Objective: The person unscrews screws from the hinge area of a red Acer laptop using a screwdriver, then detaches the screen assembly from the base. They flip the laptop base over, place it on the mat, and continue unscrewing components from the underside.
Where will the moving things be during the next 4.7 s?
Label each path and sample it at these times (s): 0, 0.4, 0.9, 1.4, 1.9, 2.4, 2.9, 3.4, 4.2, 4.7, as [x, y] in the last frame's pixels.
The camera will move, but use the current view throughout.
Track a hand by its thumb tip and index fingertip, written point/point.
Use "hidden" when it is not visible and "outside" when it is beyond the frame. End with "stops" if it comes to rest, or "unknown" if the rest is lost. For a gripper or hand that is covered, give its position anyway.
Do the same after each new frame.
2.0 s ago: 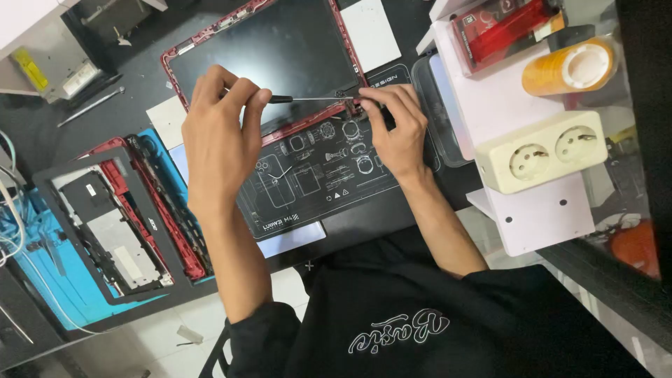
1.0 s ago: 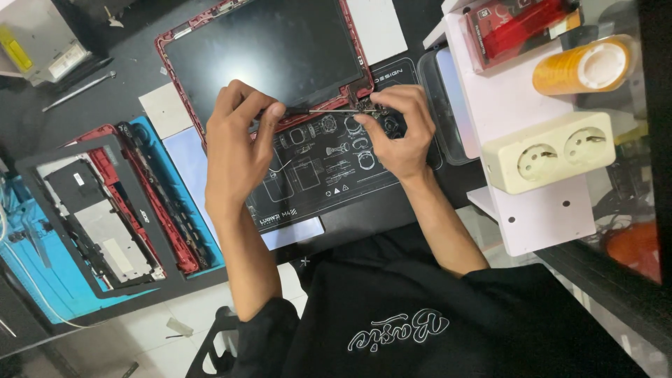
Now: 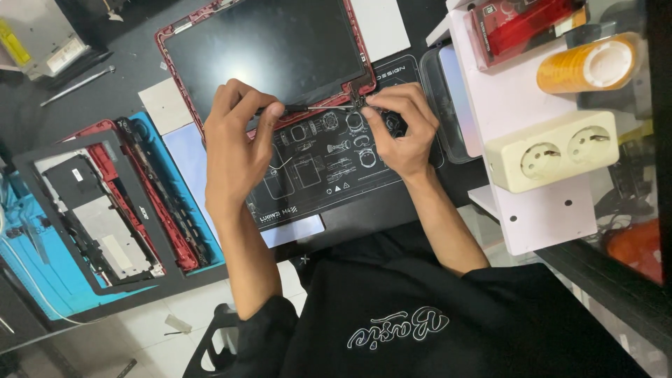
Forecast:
black-handled precision screwdriver: [297, 108] [300, 109] [300, 110] [299, 105] [301, 91] [317, 62] [332, 44] hidden hidden hidden
left hand: [281, 105]/[275, 105] [284, 108]/[277, 106] [282, 110]/[277, 109] [276, 104]/[269, 107] [286, 90]/[276, 91] [308, 63]/[289, 70] [334, 58]/[336, 46] [352, 44]/[342, 28] [363, 54]/[361, 44] [365, 46]/[364, 37]
right hand: [366, 107]/[373, 100] [366, 107]/[372, 102] [370, 104]/[377, 99] [386, 91]/[390, 90] [377, 91]/[394, 61] [369, 100]/[370, 74] [370, 98]/[369, 75] [369, 100]/[369, 79] [370, 103]/[372, 87] [369, 105]/[372, 90]

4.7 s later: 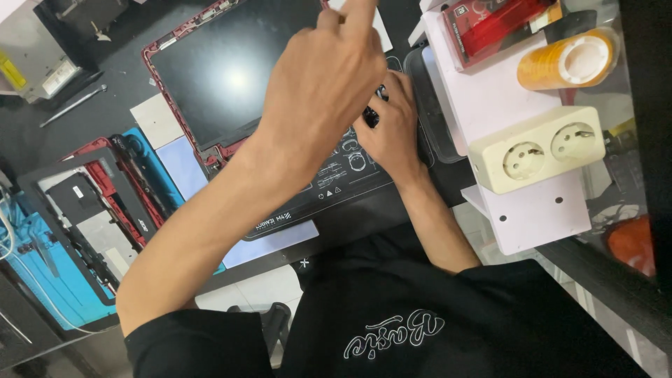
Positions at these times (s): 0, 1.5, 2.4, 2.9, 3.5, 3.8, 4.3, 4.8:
black-handled precision screwdriver: hidden [303, 62] [275, 112] [277, 112] stops
left hand: [338, 52]/[336, 44] [293, 61]/[283, 53] [263, 116]/[255, 110] [265, 117]/[257, 113] [264, 120]/[256, 114] stops
right hand: [352, 109]/[354, 93] [355, 102]/[363, 71] [348, 107]/[355, 97] [349, 107]/[357, 95] [355, 106]/[363, 101] stops

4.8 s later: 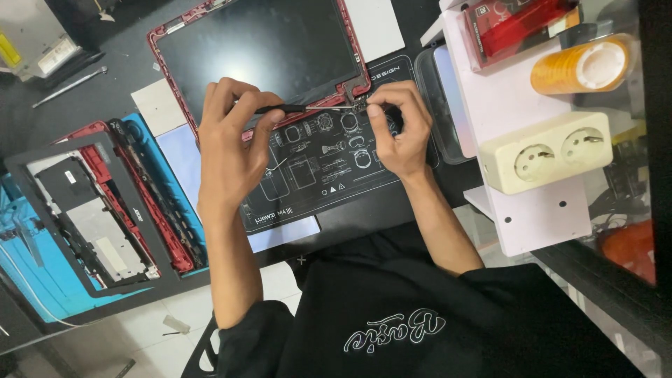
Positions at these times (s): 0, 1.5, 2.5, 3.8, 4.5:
left hand: [280, 114]/[276, 104] [285, 115]/[280, 105] [282, 113]/[276, 103] [267, 109]/[264, 105] [271, 113]/[265, 109]
right hand: [372, 105]/[376, 100] [382, 99]/[384, 96] [374, 103]/[381, 95] [383, 97]/[389, 87] [383, 95]/[387, 92]

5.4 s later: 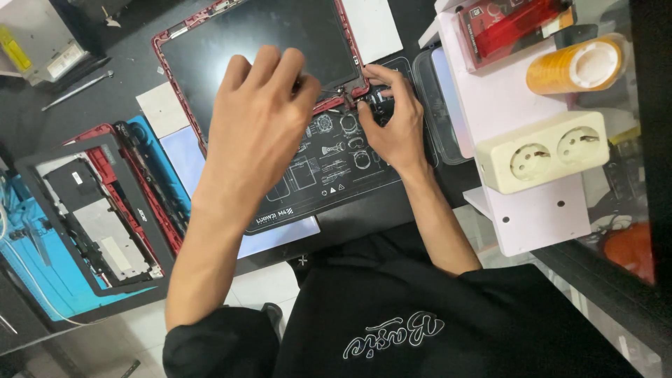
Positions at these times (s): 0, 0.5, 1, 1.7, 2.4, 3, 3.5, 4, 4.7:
black-handled precision screwdriver: [301, 84] hidden hidden hidden hidden hidden [297, 82] [286, 103] [287, 108]
left hand: [294, 106]/[293, 95] [314, 95]/[313, 86] [334, 87]/[330, 78] [327, 78]/[320, 77] [321, 80]/[319, 72] [341, 86]/[334, 87] [283, 73]/[266, 79] [272, 90]/[249, 112] [272, 92]/[249, 117]
right hand: [363, 103]/[371, 67] [362, 105]/[369, 66] [360, 104]/[367, 69] [361, 105]/[368, 71] [360, 105]/[367, 75] [360, 105]/[367, 76] [361, 101]/[365, 80] [356, 106]/[364, 93] [360, 106]/[367, 100]

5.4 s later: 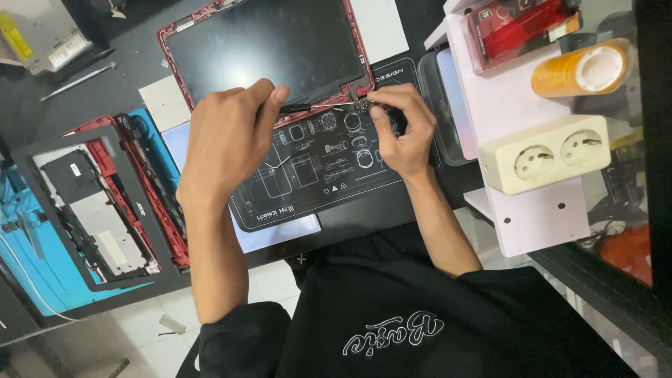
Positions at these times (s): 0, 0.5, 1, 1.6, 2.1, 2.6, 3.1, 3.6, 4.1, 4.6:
black-handled precision screwdriver: [298, 107] [297, 112] [295, 114] [295, 114] [295, 115] [296, 116] [294, 116] [297, 115] [297, 116] [291, 120]
left hand: [283, 89]/[260, 113] [283, 91]/[261, 121] [281, 94]/[259, 125] [281, 95]/[260, 126] [284, 97]/[260, 125] [284, 99]/[260, 125] [284, 102]/[260, 124] [288, 104]/[261, 121] [288, 104]/[259, 123] [283, 106]/[256, 126]
right hand: [372, 104]/[375, 95] [367, 108]/[370, 99] [364, 110]/[369, 104] [362, 108]/[369, 102] [361, 108]/[365, 102] [360, 111]/[369, 106] [361, 111]/[365, 106] [360, 111]/[367, 106] [360, 112]/[362, 107] [358, 117]/[358, 115]

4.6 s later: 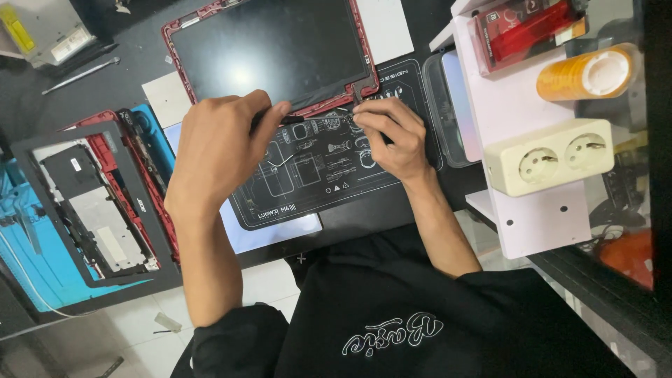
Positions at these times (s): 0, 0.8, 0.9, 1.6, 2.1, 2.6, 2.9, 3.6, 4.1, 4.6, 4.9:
black-handled precision screwdriver: [293, 120] [293, 119] [293, 119] [296, 122] [300, 117] [308, 118] [305, 116] [304, 115] [309, 113] [312, 110] [315, 104]
left hand: [286, 105]/[259, 126] [286, 104]/[258, 125] [286, 105]/[258, 126] [291, 109]/[264, 127] [293, 108]/[264, 123] [297, 110]/[273, 122] [292, 107]/[268, 119] [291, 106]/[268, 116] [296, 103]/[274, 113] [298, 104]/[281, 109] [304, 104]/[282, 102]
right hand: [360, 118]/[360, 116] [360, 116]/[364, 109] [361, 117]/[363, 109] [358, 119]/[360, 114] [370, 116]/[372, 111] [378, 111]/[378, 106] [392, 105]/[393, 99] [399, 105]/[395, 100] [402, 100]/[396, 97] stops

